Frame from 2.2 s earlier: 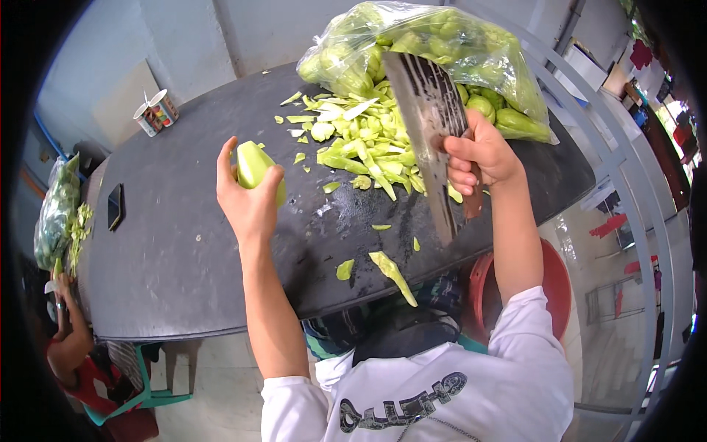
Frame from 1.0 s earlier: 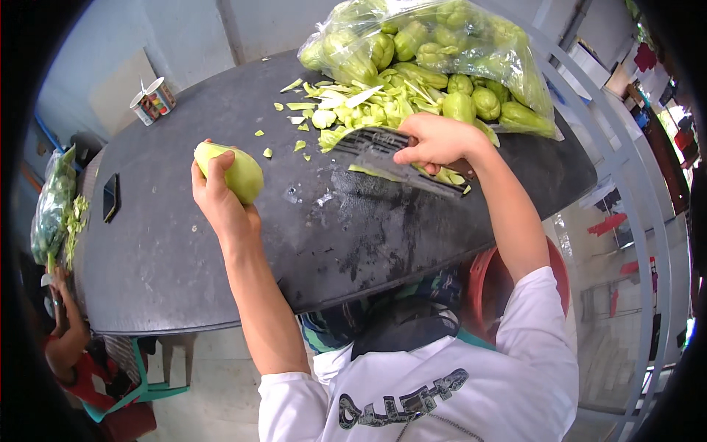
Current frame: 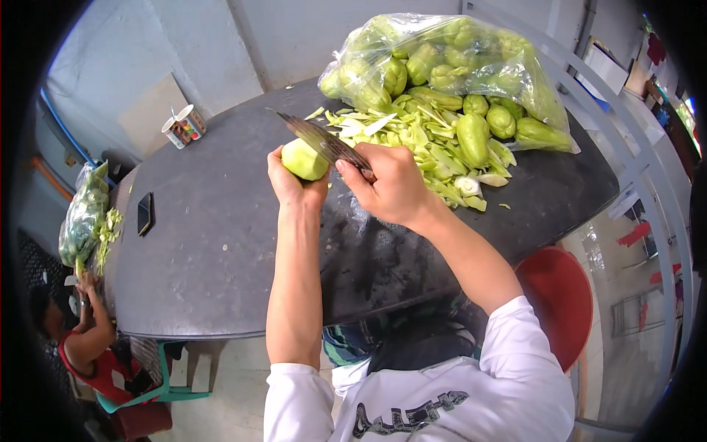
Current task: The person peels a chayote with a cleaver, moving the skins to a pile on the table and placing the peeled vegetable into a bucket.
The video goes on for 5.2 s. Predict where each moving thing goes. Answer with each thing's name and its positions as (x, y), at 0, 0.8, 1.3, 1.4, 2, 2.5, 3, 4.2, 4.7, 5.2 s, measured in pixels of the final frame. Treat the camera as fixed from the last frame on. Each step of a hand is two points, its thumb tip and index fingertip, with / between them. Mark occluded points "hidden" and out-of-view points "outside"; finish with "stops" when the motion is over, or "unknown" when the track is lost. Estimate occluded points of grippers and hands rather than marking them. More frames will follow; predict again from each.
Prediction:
cleaver with wooden handle: (329, 145) (334, 161) (326, 173) (326, 171) (326, 177) (328, 174) (327, 175) (327, 179) (327, 179) (380, 154)
peeled chayote: (305, 158) (313, 170) (313, 172) (314, 172) (316, 176) (317, 178) (316, 179) (313, 179) (322, 179) (343, 182)
left hand: (279, 146)/(302, 135) (286, 154)/(307, 145) (284, 157)/(309, 147) (282, 155)/(303, 150) (285, 158)/(306, 153) (289, 159)/(304, 153) (287, 158)/(305, 154) (279, 164)/(299, 156) (288, 161)/(305, 157) (360, 193)/(351, 151)
right hand: (341, 163)/(352, 167) (350, 182)/(361, 183) (346, 189)/(354, 190) (348, 190)/(357, 190) (348, 194)/(359, 196) (351, 193)/(361, 195) (353, 196)/(362, 197) (346, 199)/(359, 203) (345, 196)/(358, 198) (370, 201)/(371, 171)

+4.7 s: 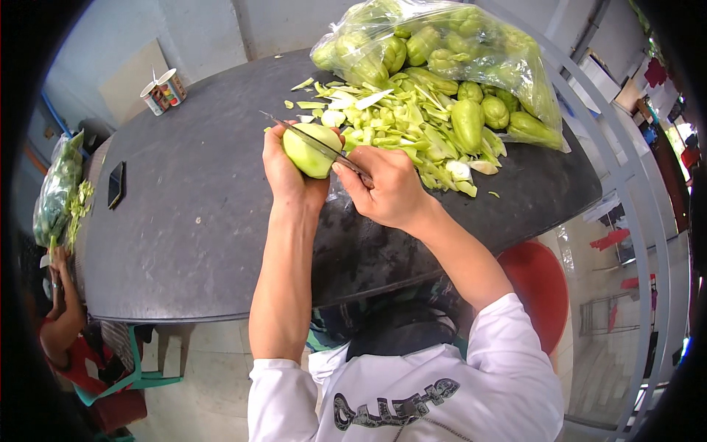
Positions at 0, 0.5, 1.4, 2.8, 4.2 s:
cleaver with wooden handle: (320, 147) (383, 124) (380, 126) (359, 146) (353, 185)
peeled chayote: (310, 149) (337, 152) (352, 150) (349, 144) (341, 150)
left hand: (276, 126)/(295, 124) (357, 164)/(347, 120) (372, 157)/(358, 122) (360, 142)/(349, 123) (293, 125)/(344, 120)
right hand: (338, 168)/(352, 170) (369, 174)/(370, 142) (362, 178)/(380, 109) (351, 181)/(362, 135) (344, 178)/(349, 168)

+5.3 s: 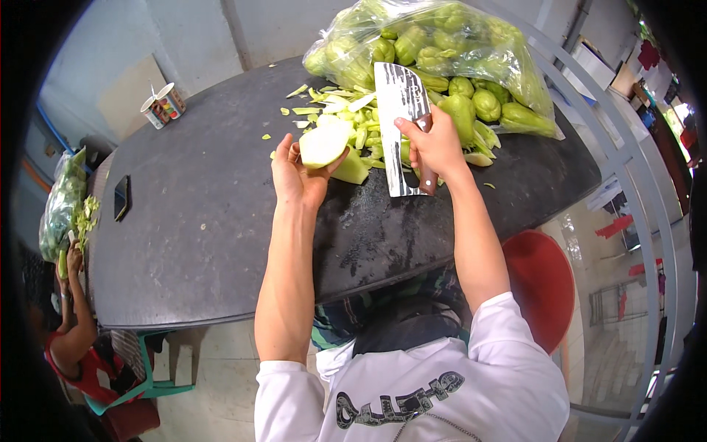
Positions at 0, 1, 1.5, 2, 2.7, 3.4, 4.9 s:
cleaver with wooden handle: (402, 127) (368, 165) (369, 167) (365, 164) (373, 166) (368, 163) (366, 148)
peeled chayote: (325, 145) (300, 143) (298, 143) (317, 151) (300, 143) (311, 145) (338, 158)
left hand: (292, 139)/(309, 133) (266, 130)/(299, 114) (266, 127)/(291, 110) (273, 132)/(315, 113) (267, 131)/(294, 108) (277, 130)/(305, 112) (301, 129)/(337, 119)
right hand: (396, 124)/(410, 125) (371, 158)/(381, 162) (378, 162)/(379, 161) (375, 161)/(382, 166) (383, 164)/(383, 161) (379, 161)/(380, 160) (375, 151)/(376, 153)

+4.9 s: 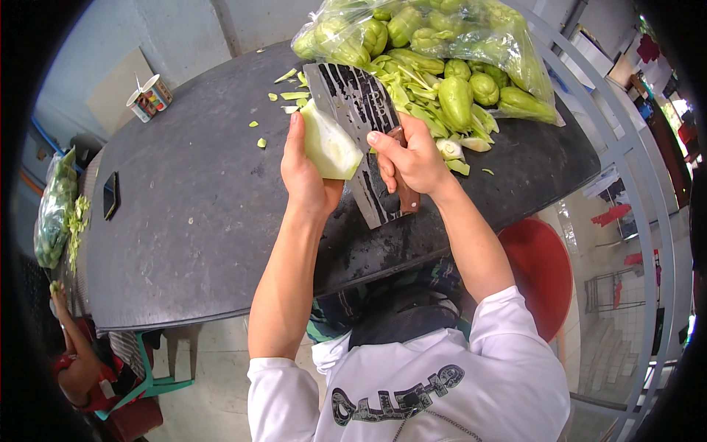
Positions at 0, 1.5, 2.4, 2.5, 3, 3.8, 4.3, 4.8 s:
cleaver with wooden handle: (359, 133) (283, 173) (290, 132) (297, 124) (331, 115) (365, 140) (351, 152) (349, 149)
peeled chayote: (329, 144) (273, 137) (278, 133) (284, 129) (299, 136) (295, 137) stops
left hand: (289, 113)/(328, 102) (250, 141)/(254, 115) (243, 121)/(274, 96) (260, 118)/(277, 92) (301, 141)/(286, 90) (265, 113)/(298, 96) (247, 118)/(290, 100) (247, 120)/(291, 99)
right hand: (369, 135)/(370, 138) (317, 194)/(320, 182) (319, 165)/(319, 145) (322, 159)/(323, 139) (357, 132)/(349, 104) (371, 131)/(375, 136) (358, 145)/(373, 154) (357, 143)/(372, 154)

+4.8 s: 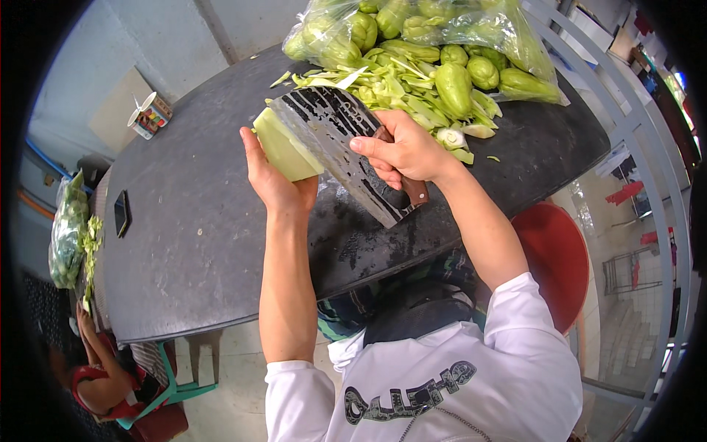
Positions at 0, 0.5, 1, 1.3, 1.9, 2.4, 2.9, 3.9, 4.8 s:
cleaver with wooden handle: (345, 149) (345, 138) (354, 124) (370, 107) (374, 85) (394, 88) (371, 93) (389, 92) (374, 88)
peeled chayote: (287, 146) (301, 150) (313, 144) (321, 143) (347, 152) (356, 161) (368, 163) (359, 164) (556, 253)
left hand: (240, 131)/(283, 104) (260, 127)/(306, 104) (276, 121)/(312, 107) (286, 116)/(319, 106) (312, 114)/(360, 109) (325, 117)/(372, 115) (346, 117)/(365, 108) (326, 119)/(369, 113) (561, 240)/(547, 243)
right hand: (352, 143)/(369, 152) (353, 134)/(364, 139) (365, 119)/(376, 128) (377, 112)/(380, 110) (352, 133)/(372, 89) (385, 117)/(394, 83) (370, 135)/(375, 92) (385, 115)/(389, 81) (376, 117)/(373, 89)

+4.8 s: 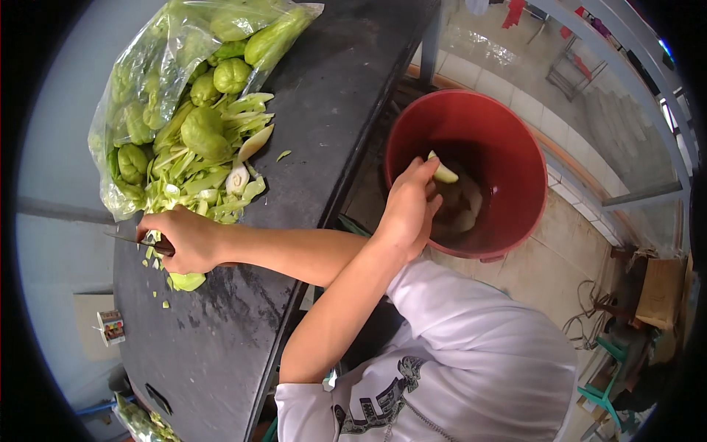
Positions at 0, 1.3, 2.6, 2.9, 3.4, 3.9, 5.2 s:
cleaver with wooden handle: (144, 243) (147, 213) (170, 269) (158, 316) (158, 311) (122, 227) (169, 319)
peeled chayote half: (186, 278) (193, 276) (149, 305) (140, 317) (139, 322) (171, 253) (144, 315)
left hand: (429, 158)/(429, 160) (214, 282)/(192, 267) (137, 305)/(138, 286) (139, 329)/(140, 309) (136, 340)/(136, 324) (186, 258)/(160, 249) (143, 323)/(138, 303)
right hand: (163, 258)/(145, 242) (141, 208)/(152, 202) (164, 265)/(175, 256) (176, 302)/(165, 305) (174, 297)/(165, 299) (142, 231)/(143, 223) (184, 305)/(174, 308)

